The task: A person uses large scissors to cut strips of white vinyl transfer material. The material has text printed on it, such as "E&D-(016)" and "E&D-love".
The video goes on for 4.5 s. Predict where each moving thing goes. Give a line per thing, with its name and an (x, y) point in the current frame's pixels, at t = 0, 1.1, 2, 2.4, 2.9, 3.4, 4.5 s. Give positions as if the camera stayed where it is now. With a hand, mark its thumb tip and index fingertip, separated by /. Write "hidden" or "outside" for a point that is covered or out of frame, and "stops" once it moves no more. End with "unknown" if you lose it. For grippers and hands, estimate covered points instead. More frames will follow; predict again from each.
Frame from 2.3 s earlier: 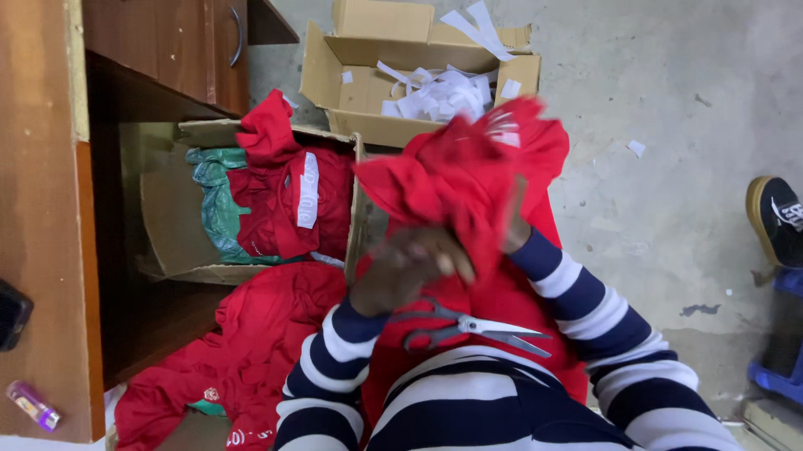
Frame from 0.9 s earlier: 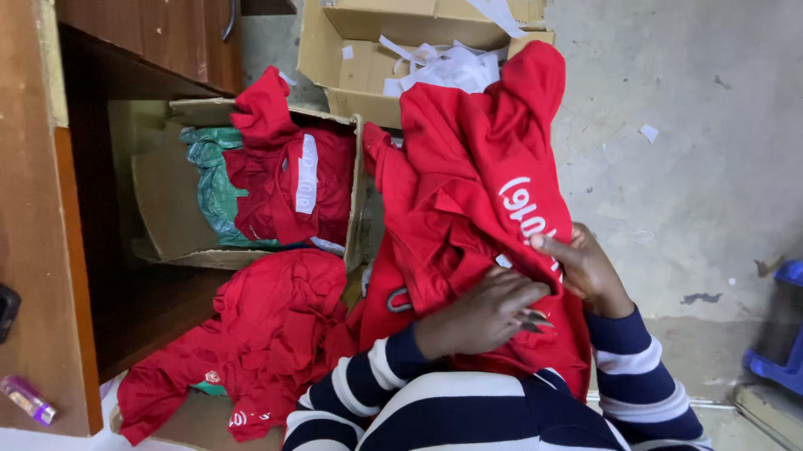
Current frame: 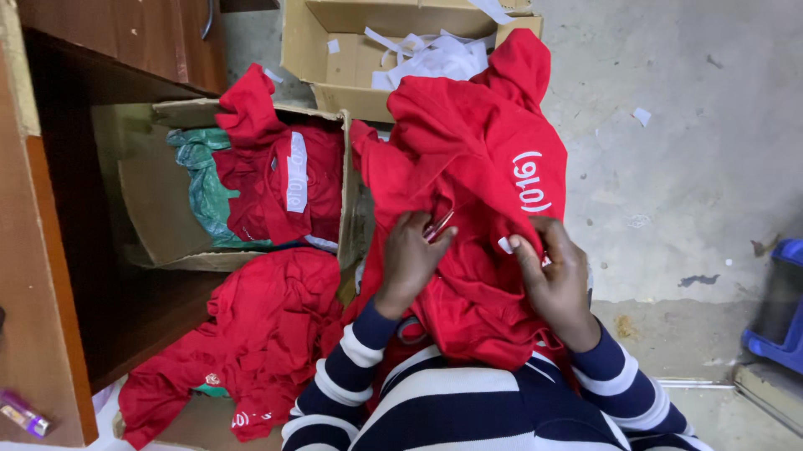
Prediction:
red polo shirt with white E&D-(016) lettering: (470, 200) (455, 198) stops
small metal thread snips: (438, 227) (322, 183) (487, 292) (490, 292) (488, 291) (486, 289) (480, 281)
left hand: (456, 238)/(432, 225) (351, 197)/(323, 181) (488, 310)/(491, 283) (492, 305)/(494, 281) (490, 306)/(495, 283) (487, 304)/(490, 289) (483, 299)/(487, 275)
right hand: (515, 243)/(524, 228) (505, 243)/(502, 244) (503, 256)/(517, 258) (505, 254)/(516, 257) (504, 253)/(513, 255) (504, 253)/(513, 257) (516, 254)/(510, 258)

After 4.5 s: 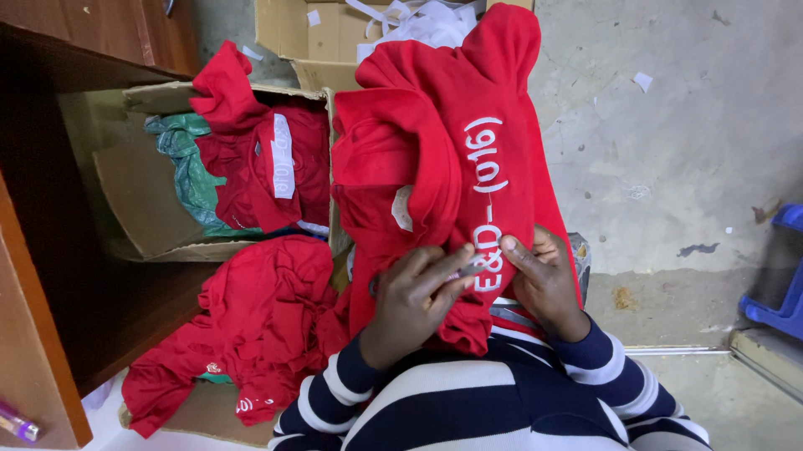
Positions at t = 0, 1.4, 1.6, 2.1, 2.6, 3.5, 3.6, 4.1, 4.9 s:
small metal thread snips: (469, 268) (478, 266) (479, 267) (477, 267) (477, 268) (480, 262) (480, 261) (473, 250) (474, 258)
left hand: (473, 287)/(476, 262) (486, 280)/(485, 254) (486, 280)/(486, 254) (482, 280)/(484, 255) (483, 280)/(483, 256) (471, 276)/(477, 258) (473, 276)/(479, 257) (480, 268)/(478, 241) (476, 272)/(479, 246)
right hand: (506, 238)/(501, 243) (515, 243)/(509, 249) (515, 242)/(509, 248) (513, 244)/(506, 249) (511, 246)/(504, 249) (507, 247)/(500, 252) (505, 247)/(498, 253) (511, 258)/(505, 253) (508, 260)/(507, 266)

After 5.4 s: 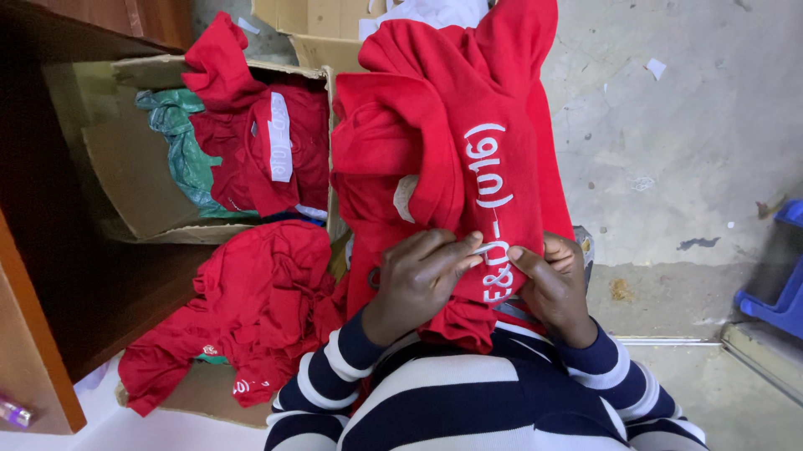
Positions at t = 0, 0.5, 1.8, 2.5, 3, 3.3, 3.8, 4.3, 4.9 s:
small metal thread snips: (481, 248) (482, 247) (480, 225) (480, 223) (481, 225) (483, 225) (485, 234) stops
left hand: (478, 263)/(480, 251) (482, 260)/(482, 249) (487, 249)/(484, 219) (480, 244)/(479, 222) (477, 244)/(478, 222) (479, 244)/(482, 226) (488, 253)/(490, 229) (485, 252)/(488, 225) (476, 248)/(483, 233)
right hand: (506, 256)/(515, 275) (497, 259)/(520, 286) (503, 271)/(520, 284) (508, 282)/(497, 260) (512, 285)/(498, 260) (513, 286)/(497, 263) (525, 218)/(513, 215) (507, 238)/(514, 239) (501, 240)/(508, 244)

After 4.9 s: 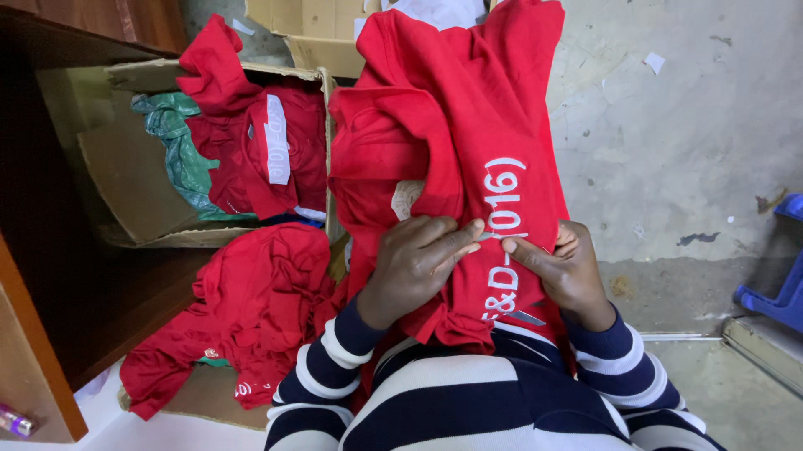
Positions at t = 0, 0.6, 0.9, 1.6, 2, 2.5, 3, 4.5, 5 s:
left hand: (475, 252)/(483, 236) (477, 250)/(484, 229) (485, 246)/(485, 217) (478, 252)/(485, 224) stops
right hand: (501, 243)/(508, 247) (504, 247)/(507, 250) (507, 258)/(504, 247) (518, 260)/(507, 236) (512, 261)/(503, 235) (512, 260)/(504, 235) (510, 265)/(503, 241) (503, 279)/(494, 253) (500, 283)/(492, 258)

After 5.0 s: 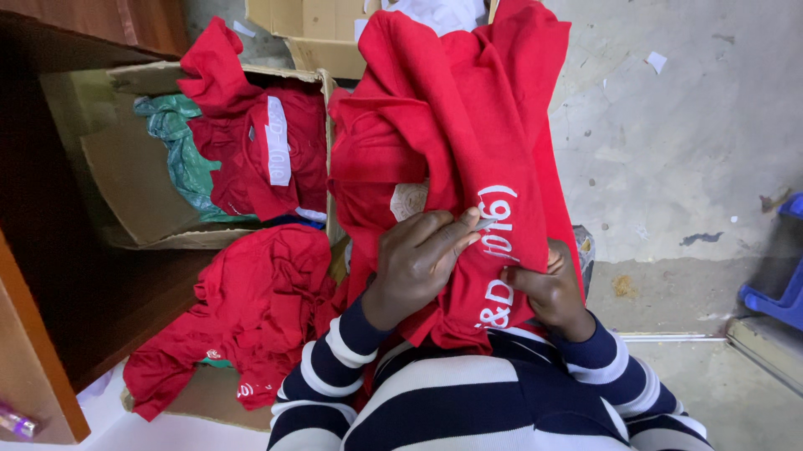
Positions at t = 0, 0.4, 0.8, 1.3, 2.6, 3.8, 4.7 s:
red polo shirt with white E&D-(016) lettering: (449, 169) (449, 171) (448, 171) (449, 171) (451, 117) (448, 132) (428, 143)
small metal thread snips: (482, 223) (469, 216) (470, 217) (476, 216) hidden hidden (176, 326)
left hand: (476, 239)/(479, 224) (468, 236)/(468, 208) (468, 235)/(471, 209) (470, 233)/(474, 218) (438, 218)/(443, 179) (483, 288)/(524, 256) (196, 311)/(215, 309)
right hand: (501, 283)/(492, 258) (505, 289)/(498, 251) (507, 289)/(499, 253) (505, 288)/(496, 255) (601, 55)/(543, 37) (525, 163)/(517, 157) (462, 190)/(453, 173)

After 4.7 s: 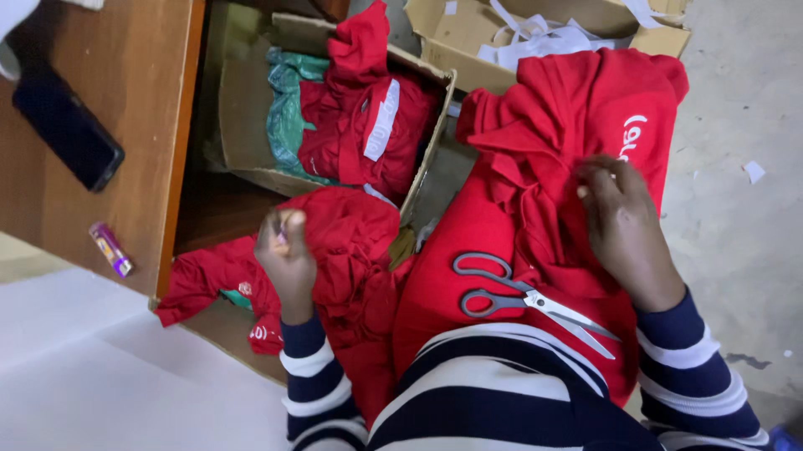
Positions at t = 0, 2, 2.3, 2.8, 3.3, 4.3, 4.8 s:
red polo shirt with white E&D-(016) lettering: (571, 150) (585, 144) (584, 148) (583, 125) (602, 163) (599, 146) (600, 158)
small metal thread snips: (281, 233) (624, 217) (532, 165) (415, 98) (594, 252) (453, 179) (470, 125)
left hand: (303, 227)/(313, 233) (653, 244)/(665, 235) (481, 150)/(464, 123) (446, 104)/(450, 101) (610, 255)/(623, 244) (466, 176)/(465, 166) (480, 179)/(479, 143)
right hand: (586, 201)/(584, 183) (506, 227)/(536, 154) (520, 228)/(544, 185) (602, 239)/(621, 245) (647, 201)/(644, 216) (526, 186)/(540, 191) (610, 214)/(607, 227)

